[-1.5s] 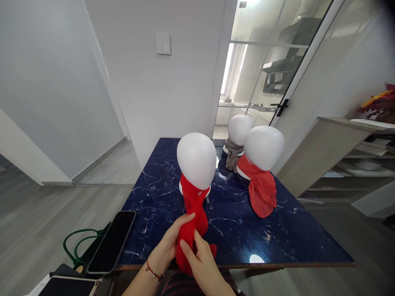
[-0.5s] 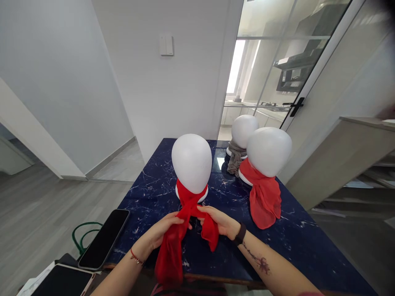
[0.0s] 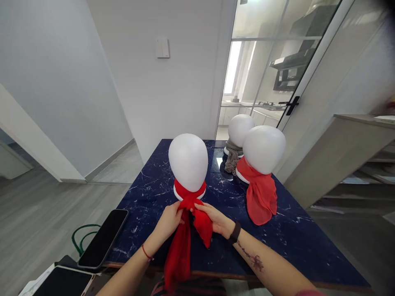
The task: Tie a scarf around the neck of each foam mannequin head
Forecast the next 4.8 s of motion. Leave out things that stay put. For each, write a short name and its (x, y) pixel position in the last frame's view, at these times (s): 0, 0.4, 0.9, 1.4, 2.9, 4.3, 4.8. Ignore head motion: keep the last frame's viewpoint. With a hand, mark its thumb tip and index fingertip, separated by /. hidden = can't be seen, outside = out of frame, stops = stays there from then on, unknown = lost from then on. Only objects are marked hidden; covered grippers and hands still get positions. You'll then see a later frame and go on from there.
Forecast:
bright red scarf: (187, 215) (192, 213) (192, 214) (192, 213) (188, 223) (190, 196) (197, 210)
left hand: (185, 211)/(189, 211) (188, 199)/(190, 199) (190, 202)/(187, 194) (190, 201)/(188, 193) (188, 216)/(186, 208) (162, 211)/(166, 211) (202, 221)/(204, 211)
right hand: (195, 204)/(191, 207) (190, 216)/(187, 219) (198, 198)/(192, 196) (198, 200)/(195, 199) (188, 258)/(195, 254) (208, 179)/(206, 178) (199, 205)/(200, 200)

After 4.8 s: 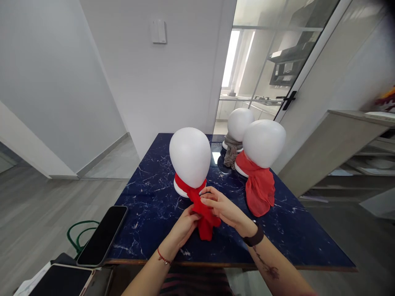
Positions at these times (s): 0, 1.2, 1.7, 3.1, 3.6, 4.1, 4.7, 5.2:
white foam mannequin head: (190, 157) (190, 157) (190, 157) (189, 157) (187, 159) (211, 146) (366, 181) (334, 191)
bright red scarf: (200, 206) (199, 209) (199, 208) (198, 207) (197, 208) (204, 201) (309, 260) (314, 247)
left hand: (205, 215)/(207, 206) (185, 189)/(180, 188) (182, 190)/(178, 188) (176, 188)/(177, 174) (176, 184)/(177, 174) (187, 187)/(179, 171) (275, 251)/(263, 212) (298, 251)/(305, 225)

